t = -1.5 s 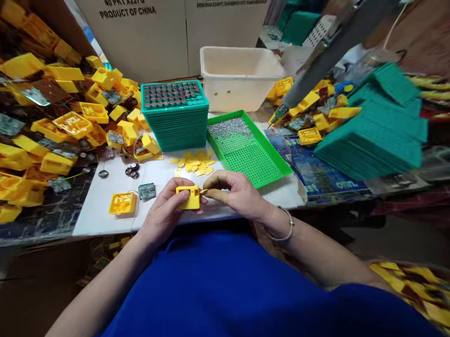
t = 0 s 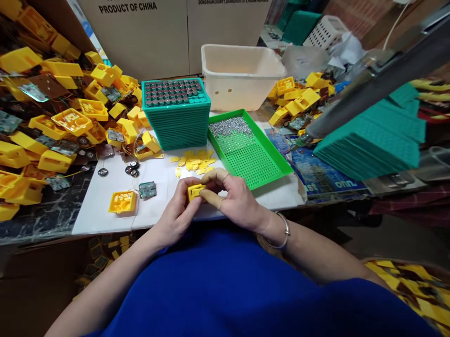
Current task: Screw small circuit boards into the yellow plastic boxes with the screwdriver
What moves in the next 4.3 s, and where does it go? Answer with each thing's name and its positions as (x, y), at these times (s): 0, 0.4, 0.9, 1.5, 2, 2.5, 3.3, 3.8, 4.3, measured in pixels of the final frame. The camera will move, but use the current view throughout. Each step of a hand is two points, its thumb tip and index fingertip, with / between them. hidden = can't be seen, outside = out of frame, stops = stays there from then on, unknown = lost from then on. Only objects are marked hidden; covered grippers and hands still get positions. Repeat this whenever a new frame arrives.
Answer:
gray electric screwdriver: (376, 86) (376, 86) (324, 70) (283, 57) (280, 62) (278, 64) (296, 63) (322, 86) hidden
yellow plastic box: (196, 193) (199, 201) (205, 191) (208, 186) (207, 185) (206, 184) (205, 183) (206, 186) (59, 279)
left hand: (200, 196)/(202, 184) (204, 208)/(208, 196) (214, 185)/(213, 184) (216, 179)/(215, 179) (216, 178)/(214, 177) (210, 178)/(211, 176) (209, 178)/(209, 174) (213, 181)/(209, 179) (81, 229)/(86, 221)
right hand: (200, 193)/(199, 184) (195, 201)/(199, 193) unknown

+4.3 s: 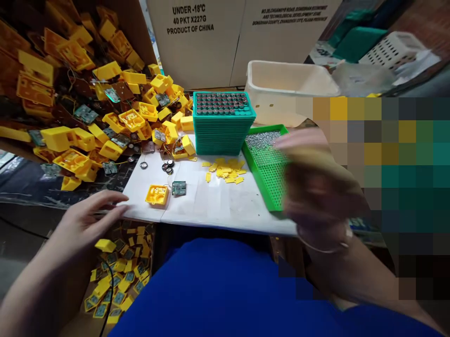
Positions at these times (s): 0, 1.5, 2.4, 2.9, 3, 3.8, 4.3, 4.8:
yellow plastic box: (157, 195) (215, 202) (219, 196) (217, 201) (222, 198) stops
small circuit board: (179, 188) (213, 186) (223, 178) hidden hidden hidden (223, 197) (224, 197)
small round black buzzer: hidden (232, 196) (226, 202) (222, 205) (227, 203) hidden hidden hidden
left hand: (126, 207)/(129, 202) (223, 211)/(216, 201) (231, 204)/(224, 186) (228, 205)/(222, 191) (231, 203)/(224, 188) (229, 198)/(230, 188) (223, 195)/(233, 184) (227, 197)/(231, 186)

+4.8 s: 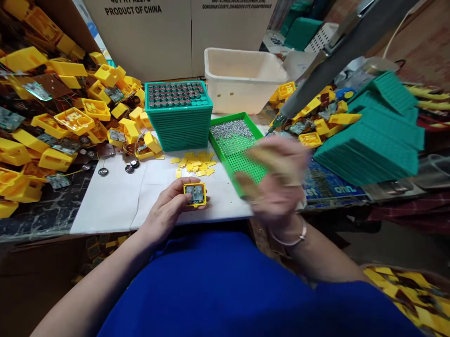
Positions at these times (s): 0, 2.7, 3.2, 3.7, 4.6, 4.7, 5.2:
yellow plastic box: (195, 195) (211, 188) (185, 191) (171, 203) (187, 196) (183, 191) (184, 188)
small circuit board: (195, 194) (211, 187) (183, 189) hidden hidden hidden hidden
left hand: (195, 194)/(199, 181) (212, 188)/(215, 177) (196, 184)/(190, 180) (175, 193)/(178, 201) (197, 204)/(193, 187) (192, 201)/(185, 181) (192, 198)/(184, 175)

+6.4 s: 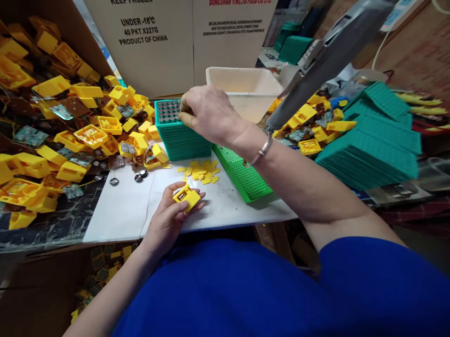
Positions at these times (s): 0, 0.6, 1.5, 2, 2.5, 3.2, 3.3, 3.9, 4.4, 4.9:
gray electric screwdriver: (327, 61) (327, 61) (327, 61) (327, 61) (327, 61) (327, 61) (327, 61) (327, 61) (362, 93) (294, 87)
yellow plastic box: (187, 198) (184, 197) (173, 206) (189, 203) (194, 209) (201, 204) (201, 205) (207, 212) (216, 203) (217, 200)
small yellow battery cover: hidden hidden (181, 173) (204, 197) (205, 207) (203, 201) (203, 202) hidden hidden hidden
left hand: (190, 200)/(185, 185) (194, 202)/(187, 188) (177, 200)/(180, 195) (192, 198)/(194, 193) (197, 201)/(200, 199) (205, 208)/(208, 195) (205, 210)/(209, 197) (211, 218)/(215, 207) (228, 197)/(224, 196) (230, 194)/(225, 196)
right hand: (183, 117)/(183, 121) (186, 198)/(190, 197) (183, 177)/(175, 176) (204, 201)/(207, 198) (207, 214)/(208, 212) (203, 205)/(207, 202) (203, 208)/(209, 203) (206, 212)/(208, 203) (262, 131)/(263, 124) (249, 112)/(246, 119)

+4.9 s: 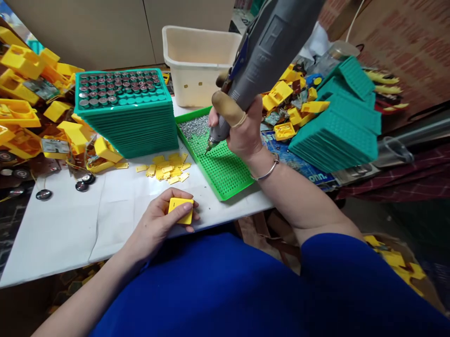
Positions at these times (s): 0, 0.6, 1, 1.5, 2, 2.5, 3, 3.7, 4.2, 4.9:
gray electric screwdriver: (264, 58) (262, 64) (284, 50) (299, 63) (326, 89) (315, 75) (318, 68) stops
yellow plastic box: hidden hidden hidden hidden hidden hidden hidden outside (101, 208) (117, 228)
small circuit board: hidden hidden hidden hidden hidden hidden hidden hidden (120, 198) (137, 205)
small round black buzzer: hidden hidden hidden hidden hidden hidden hidden outside (155, 197) (168, 210)
left hand: (194, 202)/(192, 202) (193, 201)/(192, 200) (184, 199)/(187, 191) (184, 200)/(185, 193) (186, 205)/(187, 199) (57, 213)/(63, 197) (57, 156)/(55, 134) outside (105, 203)/(92, 188) (124, 239)/(113, 215)
right hand: (209, 94)/(208, 104) (209, 97)/(211, 111) (217, 82)/(224, 88) unknown

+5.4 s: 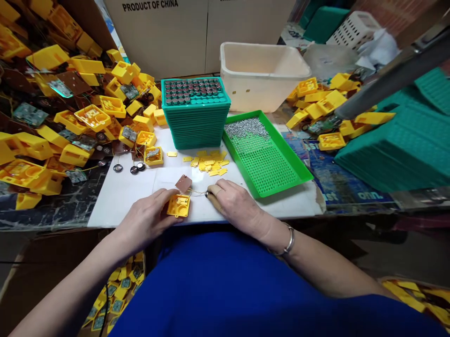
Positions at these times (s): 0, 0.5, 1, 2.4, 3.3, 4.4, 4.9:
yellow plastic box: (179, 205) (197, 197) (191, 192) (194, 187) (197, 194) (203, 195) (198, 191)
small circuit board: (184, 183) (205, 180) (204, 174) (210, 196) (200, 209) (202, 195) (205, 187)
small round black buzzer: (207, 194) (205, 199) (197, 197) hidden (203, 196) hidden hidden
left hand: (184, 216)/(181, 197) (208, 210)/(199, 192) (204, 197)/(194, 182) (201, 190)/(195, 178) (208, 196)/(200, 184) (203, 201)/(207, 184) (214, 203)/(203, 182)
right hand: (209, 195)/(210, 197) (208, 204)/(204, 200) (215, 197)/(206, 193) (214, 202)/(202, 188) (207, 215)/(204, 213) (206, 192)/(202, 189) (209, 187)/(208, 178)

